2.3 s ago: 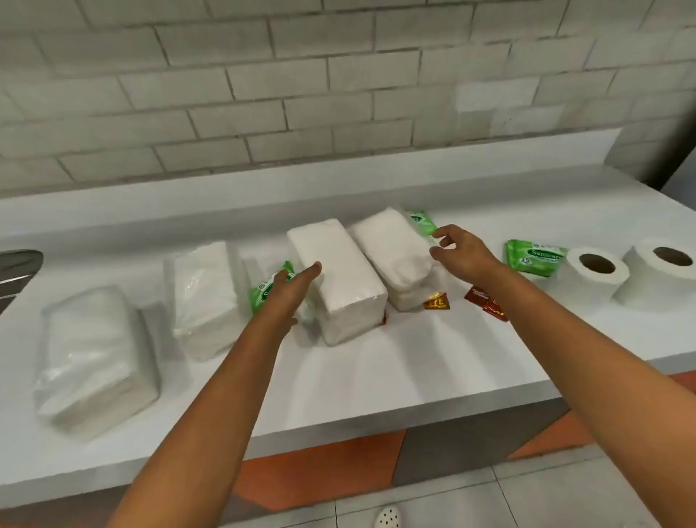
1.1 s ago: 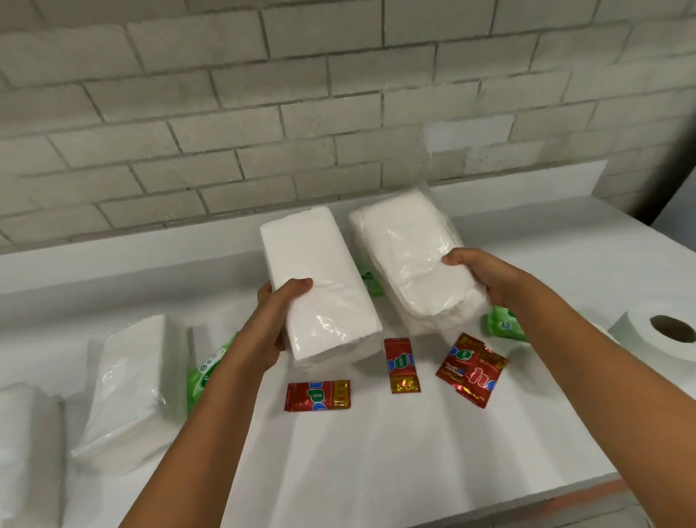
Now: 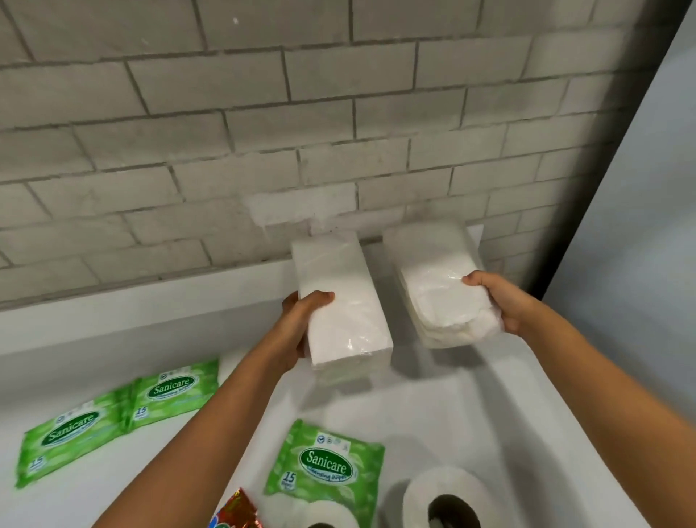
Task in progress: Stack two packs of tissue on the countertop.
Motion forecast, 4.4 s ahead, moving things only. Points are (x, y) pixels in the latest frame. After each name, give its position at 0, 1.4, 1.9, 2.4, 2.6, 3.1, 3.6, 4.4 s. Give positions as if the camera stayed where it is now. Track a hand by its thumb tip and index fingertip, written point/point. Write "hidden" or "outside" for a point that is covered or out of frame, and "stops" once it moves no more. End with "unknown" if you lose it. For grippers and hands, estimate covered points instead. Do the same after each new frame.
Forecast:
white tissue pack: (341, 305) (371, 302) stops
white tissue pack: (440, 283) (440, 314) stops
left hand: (335, 297)/(322, 297) (312, 285)/(310, 280) outside outside outside outside outside outside
right hand: (462, 285)/(453, 291) (390, 255)/(392, 243) (45, 389)/(68, 363) outside outside outside outside outside

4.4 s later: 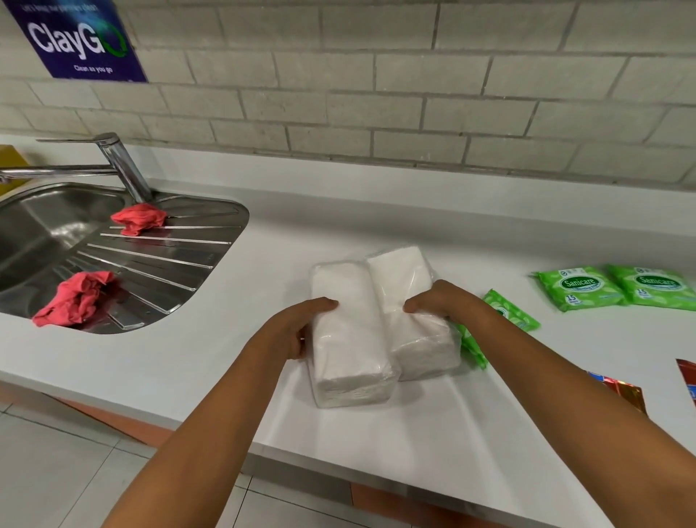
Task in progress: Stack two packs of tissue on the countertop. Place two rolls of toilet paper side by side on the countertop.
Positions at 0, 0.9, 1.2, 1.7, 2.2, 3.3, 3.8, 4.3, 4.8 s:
white tissue pack: (350, 332) (479, 277) outside outside outside outside outside stops
white tissue pack: (413, 311) (571, 283) outside outside outside outside outside outside outside
left hand: (343, 306)/(332, 316) (468, 256)/(467, 259) outside outside outside outside outside outside outside
right hand: (403, 307)/(415, 304) (579, 283)/(577, 277) outside outside outside outside outside outside outside

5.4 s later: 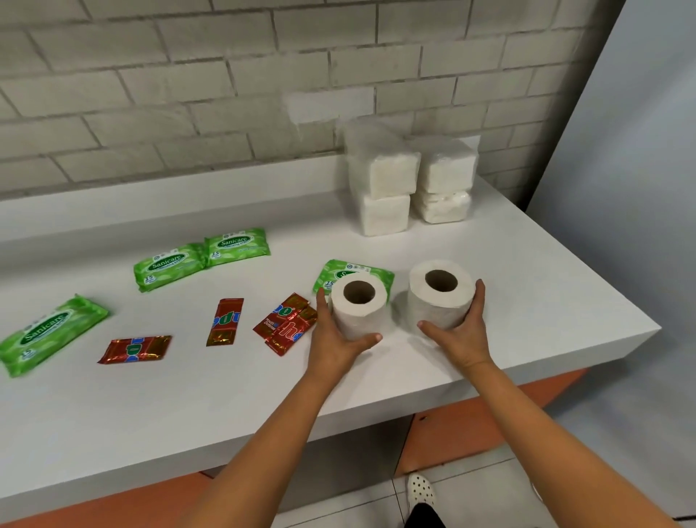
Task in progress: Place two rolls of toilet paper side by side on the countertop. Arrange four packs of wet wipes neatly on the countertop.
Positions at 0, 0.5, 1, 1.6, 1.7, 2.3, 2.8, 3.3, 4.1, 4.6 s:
toilet paper roll: (360, 305) (351, 300) (272, 218) (263, 192) (270, 194) (279, 198) (283, 202) stops
toilet paper roll: (439, 295) (440, 290) (360, 213) (317, 187) (318, 189) (320, 188) stops
green wet wipes pack: (170, 266) (170, 266) (170, 266) (170, 266) (170, 266) (170, 266) (170, 266) (180, 263) (176, 260) (166, 234)
left hand: (383, 337)/(326, 287) (371, 320)/(335, 282) (289, 233)/(247, 204) (281, 196)/(249, 183) (287, 196)/(255, 185) (295, 207)/(258, 193) (250, 220)/(242, 211) (167, 251)/(161, 238) (163, 273)/(164, 235) (153, 248)/(165, 218)
right hand: (418, 325)/(471, 276) (412, 309)/(458, 275) (336, 232)/(373, 198) (297, 197)/(325, 178) (298, 198)/(325, 180) (300, 201)/(333, 188) (264, 242)/(275, 234) (210, 251)/(214, 229) (220, 258)/(214, 228) (219, 240)/(214, 211)

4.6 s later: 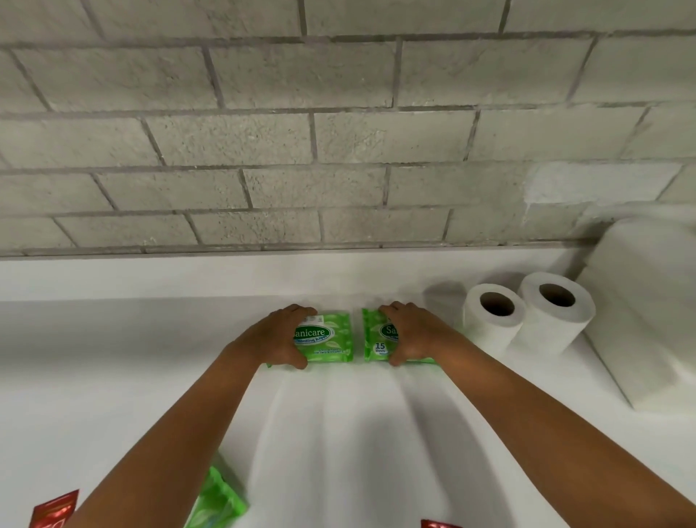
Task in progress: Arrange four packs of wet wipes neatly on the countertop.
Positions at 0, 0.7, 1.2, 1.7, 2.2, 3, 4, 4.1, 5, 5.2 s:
green wet wipes pack: (315, 337) (318, 335) (315, 352) stops
green wet wipes pack: (397, 335) (394, 337) (398, 353) stops
green wet wipes pack: (215, 501) (215, 501) (215, 501) (215, 501) (179, 519) (194, 473) (265, 348) (277, 333) (320, 327) (316, 326)
green wet wipes pack: outside outside outside outside outside (474, 466) (396, 346) (402, 328) stops
left hand: (304, 369)/(314, 311) (318, 363)/(313, 311) (257, 469)/(233, 389) outside/(167, 464) outside/(149, 488) outside/(170, 459) (244, 388)/(257, 313) (262, 370)/(273, 301) (311, 348)/(316, 290) (307, 344)/(310, 298)
right hand: (391, 363)/(378, 308) (384, 363)/(377, 315) (424, 424)/(423, 385) outside/(610, 454) outside/(646, 489) outside/(470, 431) (394, 382)/(391, 310) (401, 364)/(391, 297) (400, 358)/(391, 295) (391, 347)/(397, 300)

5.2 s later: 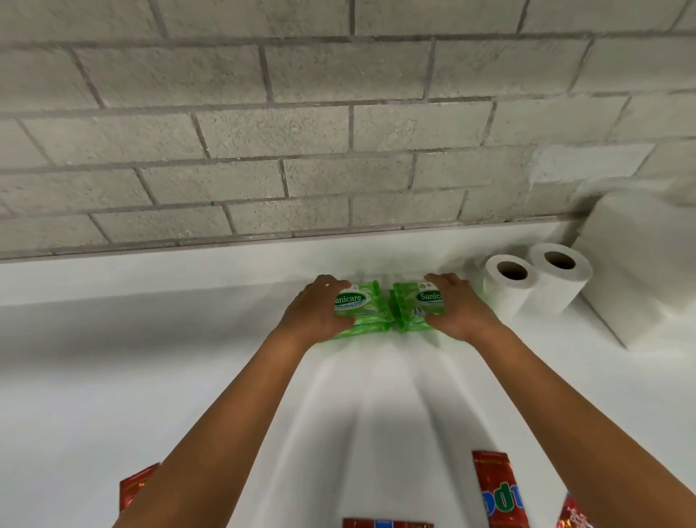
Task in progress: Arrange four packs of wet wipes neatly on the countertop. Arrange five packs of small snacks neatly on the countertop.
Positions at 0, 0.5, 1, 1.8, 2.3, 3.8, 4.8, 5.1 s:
red and gold snack packet: (387, 524) (387, 524) outside (347, 470) (218, 382) (232, 325) stops
red and gold snack packet: (500, 491) (500, 491) (481, 467) (434, 431) (275, 384) (265, 324) stops
red and gold snack packet: (135, 486) (135, 486) (135, 486) (135, 486) (135, 486) (135, 486) (156, 502) (174, 443)
left hand: (354, 319)/(349, 279) (376, 472)/(376, 416) outside/(389, 500) (344, 492)/(337, 429) (207, 401)/(212, 368) (191, 403)/(181, 375) (155, 519)/(161, 472) (161, 458)/(170, 410)
right hand: (427, 317)/(427, 275) (480, 438)/(498, 414) (496, 494)/(503, 463) (437, 445)/(443, 401) (286, 395)/(269, 389) (256, 370)/(256, 348) (239, 503)/(259, 441) (238, 465)/(256, 419)

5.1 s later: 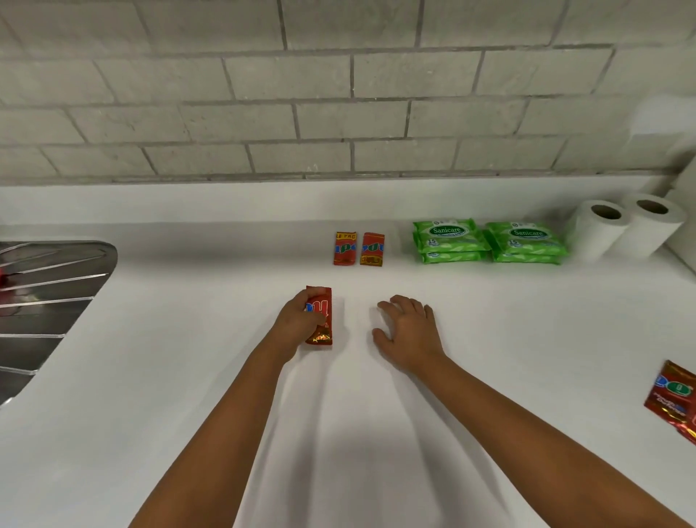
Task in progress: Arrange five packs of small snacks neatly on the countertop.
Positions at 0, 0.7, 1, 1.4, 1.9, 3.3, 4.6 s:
red and gold snack packet: (319, 317) (314, 248) stops
red and gold snack packet: (672, 392) (672, 392) (672, 392) (672, 392) (672, 392) (648, 356) (263, 242)
red and gold snack packet: (691, 419) (691, 419) (691, 419) (691, 419) (691, 419) outside (303, 255)
left hand: (320, 319)/(319, 290) (316, 248)/(309, 233) (320, 249)/(310, 236) (343, 248)/(339, 235) (490, 318)/(490, 301) (659, 367)/(636, 343) (263, 251)/(260, 236)
right hand: (376, 331)/(381, 306) (380, 282)/(389, 270) (381, 284)/(388, 270) (381, 285)/(384, 270) (563, 330)/(564, 315) outside (304, 253)/(301, 235)

